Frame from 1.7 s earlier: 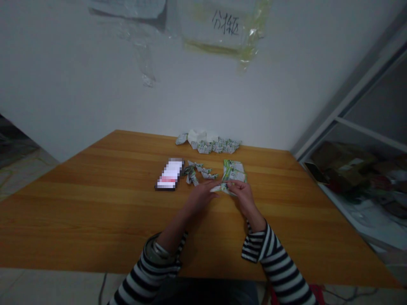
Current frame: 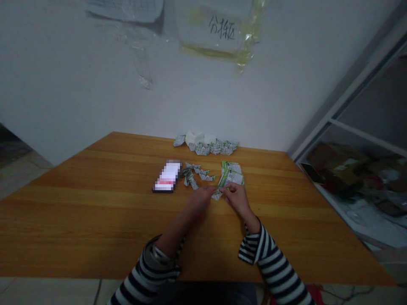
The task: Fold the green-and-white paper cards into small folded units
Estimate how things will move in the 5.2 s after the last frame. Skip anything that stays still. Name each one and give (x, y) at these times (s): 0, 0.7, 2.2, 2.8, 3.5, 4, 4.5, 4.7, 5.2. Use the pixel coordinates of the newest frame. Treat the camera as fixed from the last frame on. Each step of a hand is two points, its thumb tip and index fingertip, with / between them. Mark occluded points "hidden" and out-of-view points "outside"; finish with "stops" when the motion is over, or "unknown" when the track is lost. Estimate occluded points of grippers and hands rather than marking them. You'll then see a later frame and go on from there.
left hand: (212, 195)/(216, 193) (220, 192)/(226, 192) (215, 190)/(217, 179) (215, 185)/(216, 180) (219, 193)/(219, 178) (217, 187)/(218, 180) (215, 193)/(221, 183) (218, 195)/(225, 184) (217, 189)/(217, 188)
right hand: (220, 189)/(223, 192) (224, 186)/(224, 187) (225, 189)/(220, 188) (213, 194)/(220, 185) (225, 188)/(223, 190) (222, 187)/(222, 187) (218, 190)/(219, 188) stops

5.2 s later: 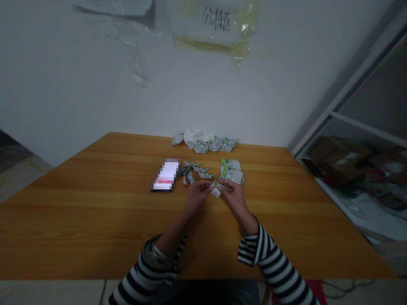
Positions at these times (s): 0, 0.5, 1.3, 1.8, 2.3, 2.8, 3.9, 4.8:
left hand: (216, 188)/(216, 186) (217, 187)/(215, 189) (218, 192)/(220, 182) (215, 188)/(216, 184) (216, 185)/(215, 182) (214, 181)/(215, 180) (215, 185)/(215, 188) (210, 180)/(214, 184)
right hand: (218, 187)/(217, 184) (216, 190)/(217, 192) (221, 191)/(220, 184) (222, 189)/(221, 185) (223, 184)/(223, 188) (223, 182)/(224, 177) (222, 184)/(220, 179) (219, 186)/(217, 174)

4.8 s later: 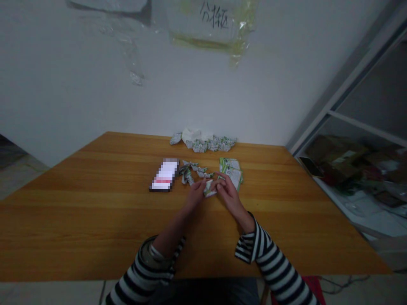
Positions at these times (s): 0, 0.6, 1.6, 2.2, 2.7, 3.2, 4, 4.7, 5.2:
left hand: (209, 179)/(212, 184) (216, 185)/(218, 180) (215, 185)/(213, 179) (220, 191)/(224, 186) (215, 188)/(217, 181) (211, 182)/(209, 176) (216, 184)/(218, 187) (214, 186)/(216, 190) (215, 185)/(219, 185)
right hand: (218, 185)/(216, 173) (220, 184)/(221, 183) (219, 183)/(225, 178) (219, 183)/(216, 176) (219, 188)/(214, 185) (217, 185)/(217, 183) (211, 189)/(211, 203) (218, 186)/(218, 196) (217, 184)/(214, 188)

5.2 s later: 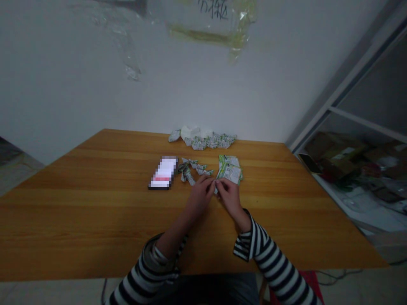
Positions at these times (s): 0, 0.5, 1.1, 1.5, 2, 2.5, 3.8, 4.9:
small folded green-and-white paper unit: (216, 187) (214, 185) (214, 179) (212, 183) (215, 192) (207, 188) (211, 185) (196, 177)
left hand: (215, 183)/(219, 182) (212, 180)/(214, 179) (206, 177)/(206, 178) (207, 178)/(210, 179) (211, 183)/(215, 186) (202, 178)/(205, 179) (212, 183)/(210, 183) (201, 174)/(197, 166)
right hand: (217, 181)/(214, 186) (217, 182)/(213, 181) (225, 177)/(222, 179) (219, 182)/(215, 184) (213, 190)/(213, 194) (207, 189)/(208, 186) (214, 183)/(214, 185) (221, 191)/(217, 185)

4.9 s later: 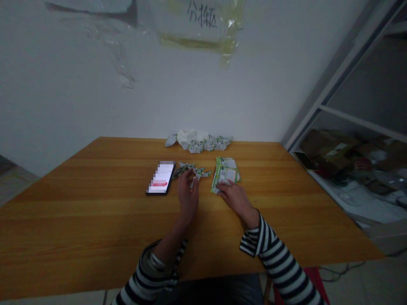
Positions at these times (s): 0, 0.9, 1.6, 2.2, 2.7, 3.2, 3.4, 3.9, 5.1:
green-and-white printed paper card: (225, 180) (214, 185) (213, 192) (217, 182) (217, 183) (219, 183) (219, 183) (221, 188) (215, 188)
left hand: (198, 178)/(194, 170) (207, 180)/(209, 179) (211, 184)/(213, 180) (206, 177)/(211, 180) (211, 182)/(213, 180) (210, 181)/(212, 180) (208, 181)/(212, 180) (214, 186)/(217, 187) (213, 187)/(213, 188)
right hand: (219, 193)/(216, 187) (214, 197)/(208, 190) (218, 197)/(214, 190) (224, 182)/(225, 191) (222, 184)/(225, 193) (225, 182)/(227, 188) (231, 179)/(229, 177) (227, 184)/(225, 183) (222, 185)/(220, 188)

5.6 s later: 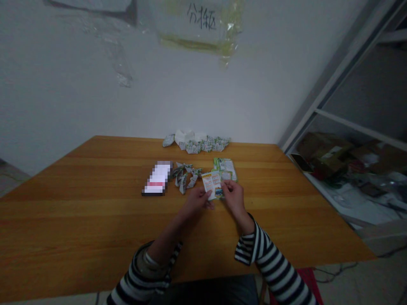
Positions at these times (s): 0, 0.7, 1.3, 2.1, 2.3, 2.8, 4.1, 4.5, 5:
left hand: (216, 193)/(216, 194) (204, 181)/(205, 183) (209, 185)/(207, 178) (210, 184)/(210, 179) (209, 183)/(210, 179) (209, 184)/(211, 179) (213, 190)/(210, 191) (214, 187)/(212, 189) (212, 186)/(213, 190)
right hand: (221, 184)/(219, 185) (220, 190)/(215, 178) (219, 186)/(223, 192) (217, 185)/(223, 192) (216, 185)/(223, 193) (216, 185)/(223, 192) (220, 188)/(215, 190) (219, 185)/(215, 187) (219, 184)/(215, 186)

